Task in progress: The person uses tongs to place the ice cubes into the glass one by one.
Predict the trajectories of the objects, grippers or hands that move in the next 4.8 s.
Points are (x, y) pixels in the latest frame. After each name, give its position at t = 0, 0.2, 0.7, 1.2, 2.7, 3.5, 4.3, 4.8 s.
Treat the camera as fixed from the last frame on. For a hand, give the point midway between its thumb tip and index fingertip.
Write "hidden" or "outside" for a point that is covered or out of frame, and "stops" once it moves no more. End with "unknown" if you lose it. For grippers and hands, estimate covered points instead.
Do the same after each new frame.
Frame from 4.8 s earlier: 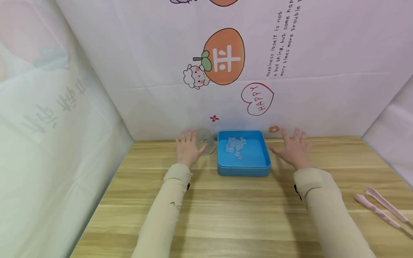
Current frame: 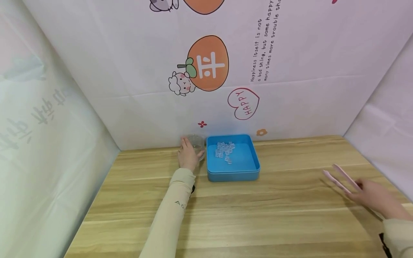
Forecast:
pink tongs: (352, 187) (346, 185) (330, 176) (317, 168) (269, 152) (253, 155) (251, 159) (249, 159)
clear glass: (197, 147) (196, 147) (195, 147) (195, 148) (193, 152) (193, 154) (194, 158) (195, 159)
left hand: (198, 144) (197, 145) (198, 143) (197, 145) (196, 149) (196, 151) (197, 156) (198, 156)
right hand: (355, 190) (349, 187) (331, 180) (321, 170) (274, 154) (259, 157) (257, 159) (256, 160)

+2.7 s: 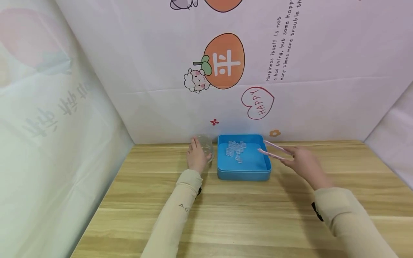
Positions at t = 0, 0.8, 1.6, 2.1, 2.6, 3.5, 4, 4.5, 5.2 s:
pink tongs: (281, 153) (264, 155) (262, 159) (261, 159) (260, 160) (257, 161) stops
clear glass: (204, 148) (204, 151) (205, 155) (206, 156) stops
left hand: (207, 146) (207, 148) (208, 153) stops
right hand: (286, 156) (271, 157) (269, 160) (267, 161) (267, 162) (264, 163) stops

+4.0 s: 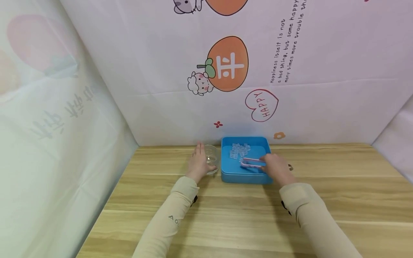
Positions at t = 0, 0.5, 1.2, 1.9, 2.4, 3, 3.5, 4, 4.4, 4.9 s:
pink tongs: (257, 163) (258, 163) (259, 163) (256, 153) (239, 152) (230, 156) (230, 156) (230, 156) (234, 152) (246, 151)
clear ice cube: (243, 162) (242, 161) (244, 161) (240, 149) (221, 149) (213, 154) (213, 154) hidden hidden hidden
right hand: (264, 165) (265, 165) (266, 165) (263, 155) (245, 153) (236, 158) (235, 158) (236, 158) (240, 154) (253, 153)

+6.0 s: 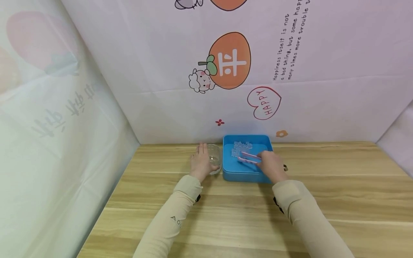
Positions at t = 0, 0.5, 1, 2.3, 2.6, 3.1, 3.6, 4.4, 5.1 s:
pink tongs: (254, 159) (254, 159) (255, 159) (242, 148) (236, 150) (231, 153) (231, 155) (231, 152) (246, 150)
clear ice cube: (242, 157) (241, 157) (242, 156) (225, 144) (220, 146) (215, 151) (215, 152) hidden hidden
right hand: (261, 161) (261, 161) (263, 160) (248, 151) (242, 153) (237, 156) (237, 157) (239, 154) (252, 151)

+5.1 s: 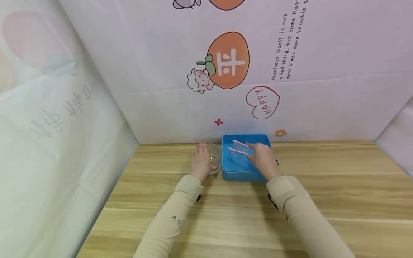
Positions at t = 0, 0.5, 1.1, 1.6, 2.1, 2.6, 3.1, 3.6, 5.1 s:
pink tongs: (245, 149) (246, 156) (246, 157) (246, 158) (250, 156) (257, 148) (250, 143) (235, 150) (239, 148)
clear ice cube: hidden (234, 153) (234, 154) (235, 155) (238, 152) (243, 143) (236, 138) (218, 147) hidden
right hand: (251, 151) (253, 157) (253, 159) (253, 160) (257, 157) (264, 150) (258, 146) (242, 153) (246, 151)

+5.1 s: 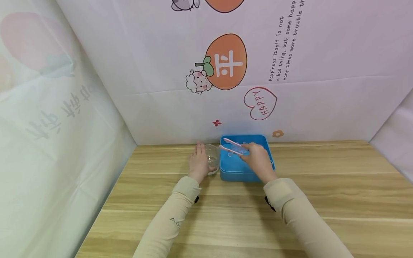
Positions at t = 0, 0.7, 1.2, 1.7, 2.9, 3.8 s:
pink tongs: (237, 148) (250, 155) (249, 157) (249, 158) (255, 153) (244, 147)
clear ice cube: hidden (239, 152) (239, 152) (238, 154) (243, 149) (228, 142)
right hand: (244, 151) (258, 157) (257, 158) (256, 160) (262, 155) (252, 150)

